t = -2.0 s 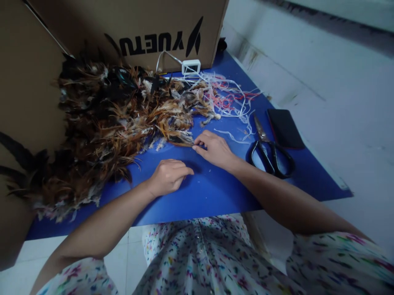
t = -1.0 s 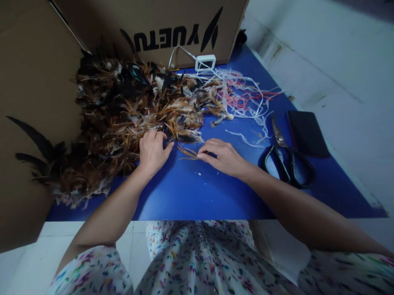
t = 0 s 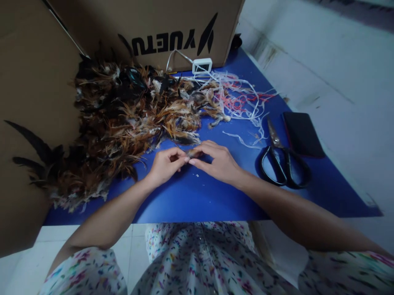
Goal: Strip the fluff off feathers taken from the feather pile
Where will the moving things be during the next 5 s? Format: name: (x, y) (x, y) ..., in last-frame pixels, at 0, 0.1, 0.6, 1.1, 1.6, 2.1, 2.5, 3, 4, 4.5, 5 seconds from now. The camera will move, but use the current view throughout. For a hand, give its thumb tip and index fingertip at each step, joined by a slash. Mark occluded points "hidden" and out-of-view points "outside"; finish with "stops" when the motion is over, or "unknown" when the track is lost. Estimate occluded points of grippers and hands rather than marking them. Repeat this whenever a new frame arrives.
small bunch of fluffy tan feathers: (191, 153) (190, 156) (193, 155) (180, 141) (175, 137) (175, 138) (173, 136) (174, 137) (179, 140) (196, 142) (202, 141)
slender brown feather: hidden hidden hidden (193, 156) (188, 156) (192, 151) (194, 151) (194, 141) (212, 130) (218, 132) (218, 134)
left hand: (192, 158)/(184, 161) (193, 160)/(186, 163) (193, 160)/(189, 161) (186, 147)/(179, 153) (181, 143)/(174, 149) (181, 143)/(173, 148) (179, 142)/(173, 148) (180, 143)/(174, 149) (183, 146)/(177, 153) (201, 148)/(192, 154) (211, 148)/(201, 153)
right hand: (190, 159)/(192, 158) (190, 158)/(191, 161) (196, 152)/(196, 157) (201, 148)/(201, 150) (198, 159)/(200, 162) (201, 152)/(200, 150) (204, 148)/(200, 151) (205, 143)/(204, 144) (202, 140)/(208, 142) (207, 140)/(209, 141) (208, 138)/(211, 137)

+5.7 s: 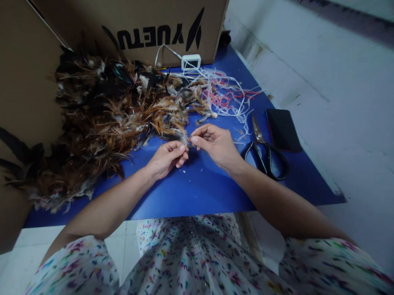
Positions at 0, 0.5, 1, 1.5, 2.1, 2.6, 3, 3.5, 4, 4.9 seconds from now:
small bunch of fluffy tan feathers: (184, 139) (185, 140) (186, 138) (190, 138) (190, 137) (173, 130) (169, 129) (167, 127) stops
left hand: (190, 147)/(185, 152) (190, 147)/(186, 152) (190, 147)/(185, 153) (191, 147)/(186, 153) (192, 148)/(187, 153) (180, 139)/(176, 142) (175, 136)/(172, 140) (174, 135)/(170, 139) stops
right hand: (189, 138)/(193, 137) (188, 140)/(192, 138) (185, 143)/(189, 140) (184, 145)/(191, 147) (184, 144)/(191, 148) (203, 138)/(201, 138) (192, 149)/(188, 149) (188, 146)/(185, 138) (189, 144)/(187, 146) (191, 141)/(191, 139)

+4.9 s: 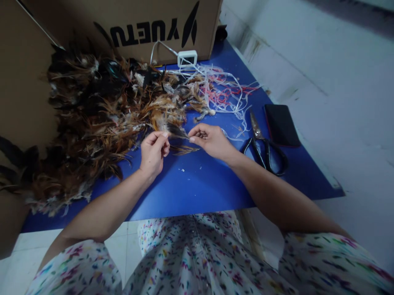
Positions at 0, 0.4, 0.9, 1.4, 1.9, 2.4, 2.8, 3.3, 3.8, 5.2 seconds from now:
broad dark feather: (176, 131) (177, 117) (191, 115) (187, 121) stops
right hand: (189, 139)/(189, 137) (195, 134)/(196, 128) (210, 128)/(206, 123) (189, 149)/(190, 150) (191, 144)/(192, 147) (190, 147)/(186, 145) (192, 148)/(184, 141) (192, 146)/(187, 145) (197, 150)/(195, 152) (193, 138)/(196, 136)

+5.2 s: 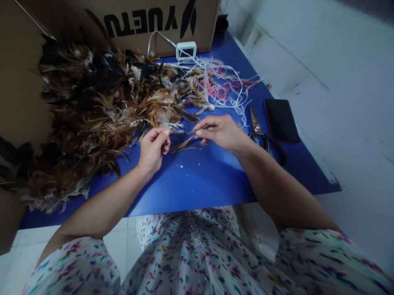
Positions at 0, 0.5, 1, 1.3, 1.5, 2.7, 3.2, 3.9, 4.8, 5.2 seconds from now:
small bunch of fluffy tan feathers: (164, 122) (167, 125) (183, 134) (185, 135) (184, 135) (182, 133) (180, 133) (182, 133) (181, 133) (184, 132)
slender brown feather: (184, 143) (187, 143) (192, 128) (193, 129) (194, 128) (189, 124) (190, 128) (192, 129) (191, 123) (192, 123)
left hand: (172, 131)/(167, 135) (174, 133)/(171, 136) (187, 143)/(182, 146) (188, 144)/(185, 147) (187, 143)/(184, 146) (186, 141)/(181, 146) (186, 140)/(181, 145) (185, 144)/(181, 147) (182, 141)/(179, 145) (187, 142)/(183, 146)
right hand: (192, 133)/(194, 132) (193, 132)/(194, 131) (190, 133)/(196, 131) (191, 132)/(196, 130) (194, 126)/(200, 126) (189, 134)/(194, 129) (187, 137)/(191, 130) (186, 138)/(191, 128) (181, 142)/(185, 139) (181, 138)/(188, 139)

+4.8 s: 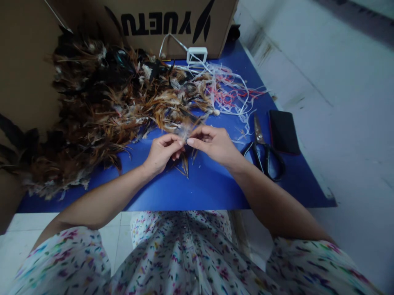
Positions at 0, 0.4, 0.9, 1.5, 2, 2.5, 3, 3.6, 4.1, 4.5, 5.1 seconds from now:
small bunch of fluffy tan feathers: (185, 134) (188, 133) (188, 132) (192, 134) (193, 136) (193, 136) (181, 121) (178, 120) stops
thin brown feather: (185, 166) (185, 166) (185, 166) (185, 166) (185, 166) (185, 166) (185, 166) (180, 156) (179, 153) (178, 151) (184, 137)
left hand: (186, 142)/(183, 145) (191, 143)/(186, 147) (190, 142)/(185, 146) (190, 143)/(186, 148) (192, 145)/(187, 151) (192, 145)/(186, 151) (183, 135)/(180, 136) (180, 130)/(175, 133) stops
right hand: (185, 143)/(188, 140) (185, 139)/(191, 140) (188, 138)/(191, 141) (183, 140)/(189, 142) (185, 143)/(190, 143) (185, 143)/(189, 142) (189, 146)/(190, 146) (188, 163)/(191, 166) (179, 160)/(179, 162) (185, 149)/(185, 155) (193, 141)/(194, 138)

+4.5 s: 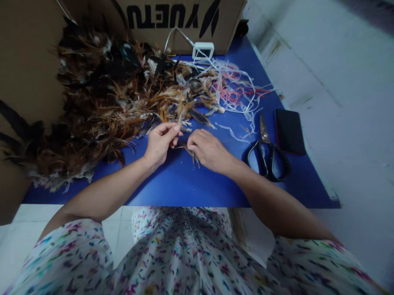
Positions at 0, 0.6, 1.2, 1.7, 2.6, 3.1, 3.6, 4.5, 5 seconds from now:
small bunch of fluffy tan feathers: (181, 114) (182, 115) (187, 119) (187, 119) (194, 121) (196, 123) (193, 122) (184, 115) (184, 115)
thin brown feather: (183, 147) (190, 133) (190, 136) (189, 140) (194, 150) (194, 150) (194, 150) (193, 148) (195, 136)
left hand: (183, 126)/(179, 128) (184, 126)/(179, 129) (189, 131)/(184, 131) (190, 133)/(186, 135) (194, 137)/(190, 140) (195, 139)/(190, 141) (193, 135)/(188, 140) (187, 128)/(183, 133) (186, 128)/(182, 132)
right hand: (189, 145)/(189, 151) (197, 138)/(199, 134) (194, 136)/(198, 133) (187, 139)/(187, 139) (193, 134)/(194, 137) (191, 135)/(192, 137) (204, 122)/(205, 124) (210, 152)/(208, 155) (208, 145)/(205, 141)

